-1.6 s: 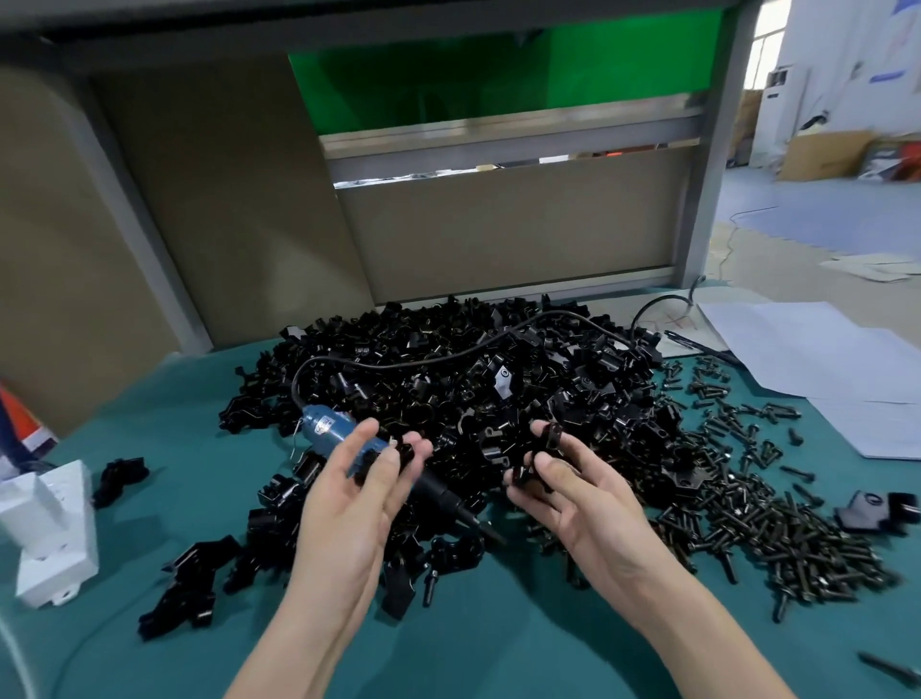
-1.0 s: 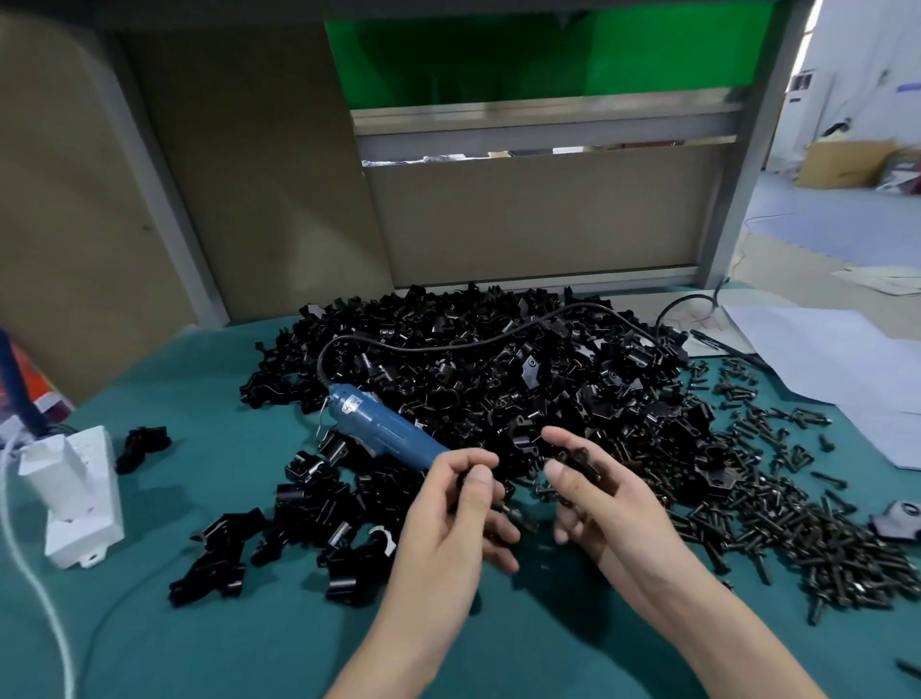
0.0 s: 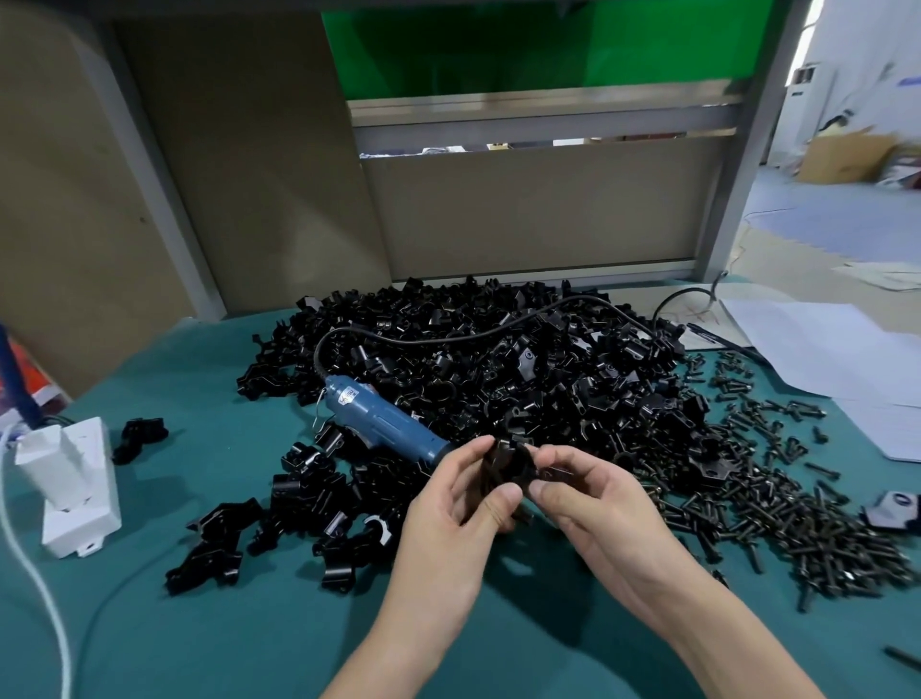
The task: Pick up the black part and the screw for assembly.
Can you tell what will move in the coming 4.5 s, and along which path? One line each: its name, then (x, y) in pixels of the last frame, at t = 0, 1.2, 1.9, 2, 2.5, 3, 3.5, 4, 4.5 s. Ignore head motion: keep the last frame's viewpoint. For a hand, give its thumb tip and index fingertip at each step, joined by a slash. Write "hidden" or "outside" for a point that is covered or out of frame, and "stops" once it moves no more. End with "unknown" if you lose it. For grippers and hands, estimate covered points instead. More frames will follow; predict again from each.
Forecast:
black clamp part: (518, 464) (519, 460) (622, 434) (619, 434) (544, 470) (541, 479) stops
left hand: (515, 490)/(497, 436) (524, 493)/(503, 435) (581, 562)/(562, 556) (583, 537)/(570, 534) (507, 471)/(509, 444) (500, 467)/(506, 453) (509, 468)/(519, 462) (507, 473)/(518, 466) (509, 468)/(512, 456)
right hand: (524, 487)/(530, 471) (531, 454)/(511, 427) (635, 411)/(592, 412) (635, 409)/(589, 414) (535, 470)/(522, 441) (522, 486)/(514, 454) stops

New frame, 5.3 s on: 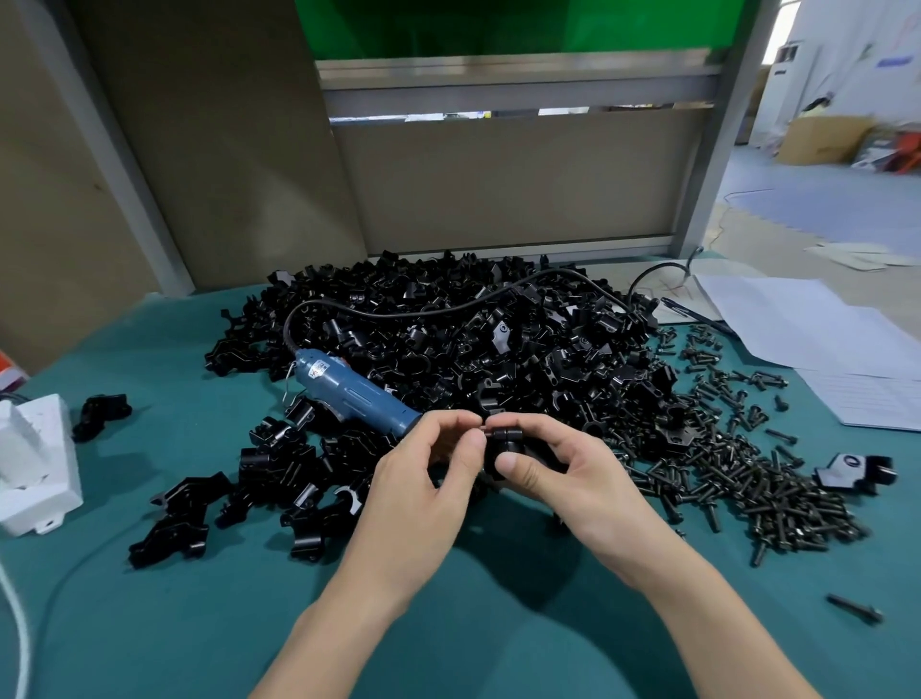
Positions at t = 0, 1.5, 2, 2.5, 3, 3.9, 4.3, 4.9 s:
black clamp part: (512, 448) (616, 406) (576, 418) (525, 444) (529, 442) (526, 444) (527, 451) (532, 458)
left hand: (477, 433)/(487, 428) (572, 549)/(587, 514) (513, 455)/(523, 438) (502, 448)/(511, 432) (507, 454)/(509, 423) (505, 448)/(506, 458) (500, 468)/(509, 454) (492, 469)/(502, 502)
right hand: (498, 459)/(484, 425) (624, 377)/(580, 381) (579, 390)/(544, 392) (532, 426)/(497, 424) (533, 425)/(503, 416) (522, 436)/(497, 420) (521, 440)/(499, 421) (506, 459)/(494, 422)

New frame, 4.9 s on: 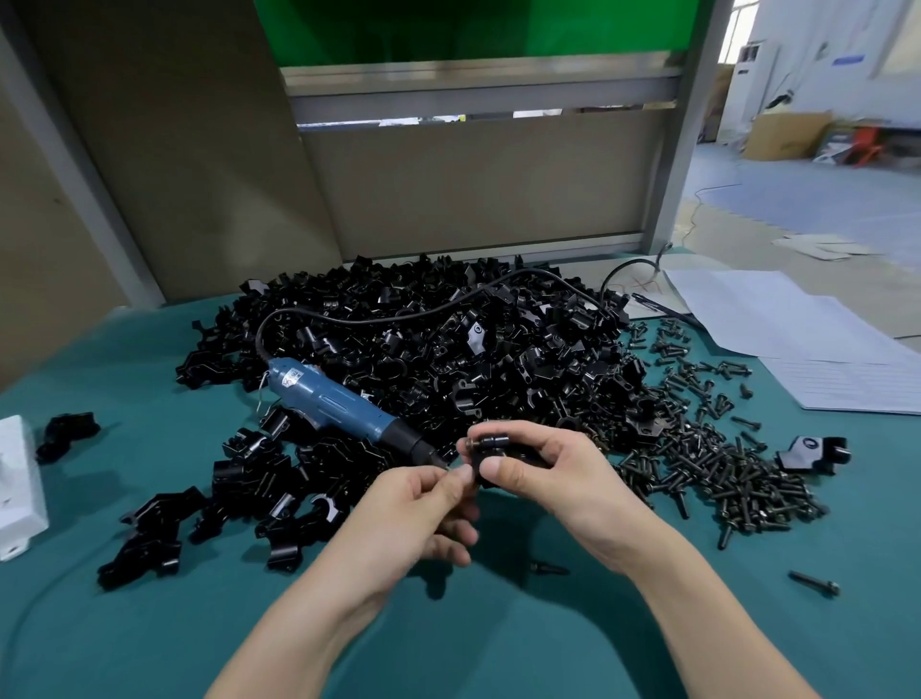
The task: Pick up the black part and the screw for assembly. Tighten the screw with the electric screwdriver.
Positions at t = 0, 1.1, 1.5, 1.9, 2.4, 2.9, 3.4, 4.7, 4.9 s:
blue electric screwdriver: (350, 411) (358, 411) (351, 359) (366, 293) (367, 320) (371, 325) (372, 325) (380, 335) (375, 342)
black clamp part: (504, 455) (522, 434) (527, 428) (527, 416) (526, 418) (533, 420) (535, 422) (542, 413) (541, 409)
left hand: (466, 468)/(478, 501) (359, 379)/(322, 416) (355, 335)/(351, 338) (387, 265)/(380, 246) (391, 282)/(377, 274) (392, 284)/(380, 288) (398, 292)/(390, 304) (403, 307)/(395, 316) (390, 309)/(382, 319)
right hand: (478, 458)/(465, 423) (488, 438)/(484, 418) (496, 426)/(494, 406) (509, 410)/(499, 404) (508, 410)/(500, 404) (519, 407)/(504, 406) (522, 408)/(507, 406) (528, 399)/(516, 400) (516, 398)/(519, 384)

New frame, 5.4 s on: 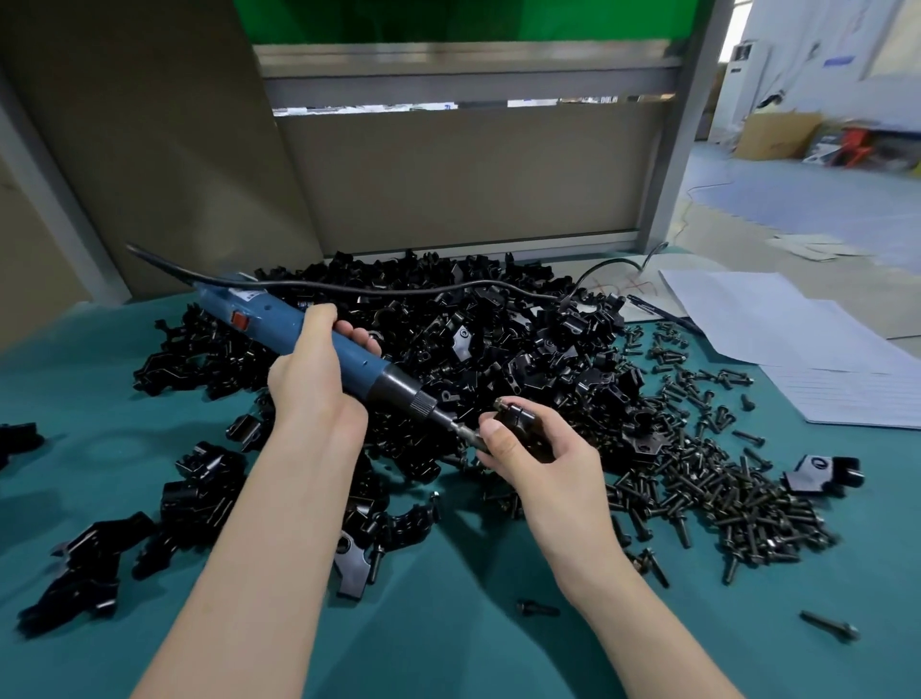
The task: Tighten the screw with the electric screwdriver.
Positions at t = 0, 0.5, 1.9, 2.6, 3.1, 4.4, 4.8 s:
blue electric screwdriver: (328, 356) (330, 361) (316, 372) (323, 372) (324, 371) (313, 383) (318, 393)
black clamp part: (518, 429) (513, 435) (502, 449) (507, 449) (507, 448) (508, 453) (527, 433)
left hand: (348, 310)/(340, 323) (345, 316)/(338, 331) (321, 327)/(317, 341) (334, 328)/(328, 341) (338, 331)/(331, 341) (311, 334)/(311, 353) (293, 322)/(293, 328)
right hand: (486, 420)/(494, 400) (478, 426)/(488, 406) (462, 445)/(470, 416) (464, 443)/(475, 415) (469, 443)/(474, 422) (469, 464)/(470, 422) (539, 412)/(521, 406)

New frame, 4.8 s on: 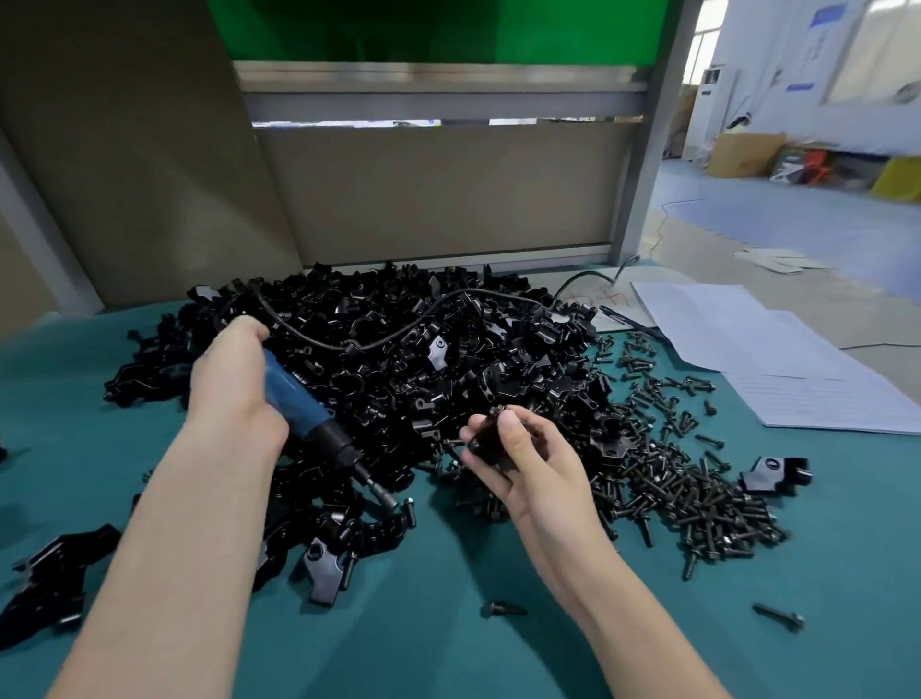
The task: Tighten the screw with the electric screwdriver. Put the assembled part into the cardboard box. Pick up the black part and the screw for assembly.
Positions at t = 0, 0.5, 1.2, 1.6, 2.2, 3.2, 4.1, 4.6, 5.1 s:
blue electric screwdriver: (292, 402) (277, 423) stops
black clamp part: (497, 438) (532, 463) outside hidden hidden hidden hidden hidden hidden
black clamp part: hidden hidden hidden hidden hidden (485, 426) (449, 488) (418, 487) (416, 489)
left hand: (268, 332)/(267, 337) (553, 484)/(549, 446) outside (606, 615)/(589, 543) (359, 520)/(302, 486) (258, 444)/(275, 431) (337, 513)/(331, 492) (362, 480)/(358, 454) (382, 487)/(375, 475)
right hand: (507, 418)/(492, 412) (550, 438)/(520, 433) outside (838, 650)/(792, 581) (432, 458)/(450, 398) (445, 403)/(482, 411) (444, 458)/(432, 439) (424, 480)/(404, 452) (417, 480)/(398, 453)

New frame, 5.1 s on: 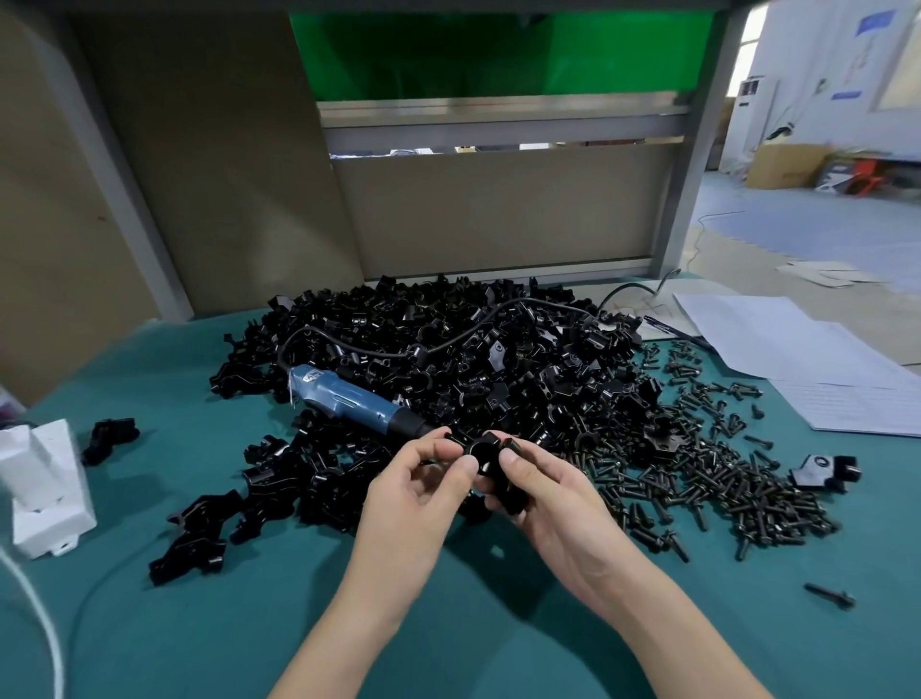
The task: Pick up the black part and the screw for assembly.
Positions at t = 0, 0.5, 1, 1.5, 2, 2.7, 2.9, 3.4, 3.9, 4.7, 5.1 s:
black clamp part: (497, 466) (568, 447) (578, 445) (576, 449) (501, 466) (498, 461) (497, 461) (496, 463) (596, 430) (583, 430) (561, 439)
black bracket with mounting tab: hidden hidden hidden (405, 450) (454, 452) (481, 477) (480, 480) (482, 478) hidden hidden hidden
left hand: (468, 462)/(462, 453) (381, 472)/(375, 432) (444, 492)/(447, 457) (475, 517)/(460, 487) (436, 449)/(471, 453) (474, 468)/(486, 462) (472, 466)/(489, 459) (471, 463)/(492, 458) (511, 509)/(509, 475) (524, 496)/(518, 476) (525, 498)/(520, 494)
right hand: (499, 457)/(477, 437) (579, 419)/(529, 424) (592, 412)/(552, 410) (569, 422)/(546, 412) (497, 446)/(485, 427) (508, 439)/(486, 420) (507, 447)/(486, 419) (491, 456)/(480, 428) (603, 408)/(573, 407) (592, 409)/(573, 400) (569, 416)/(552, 404)

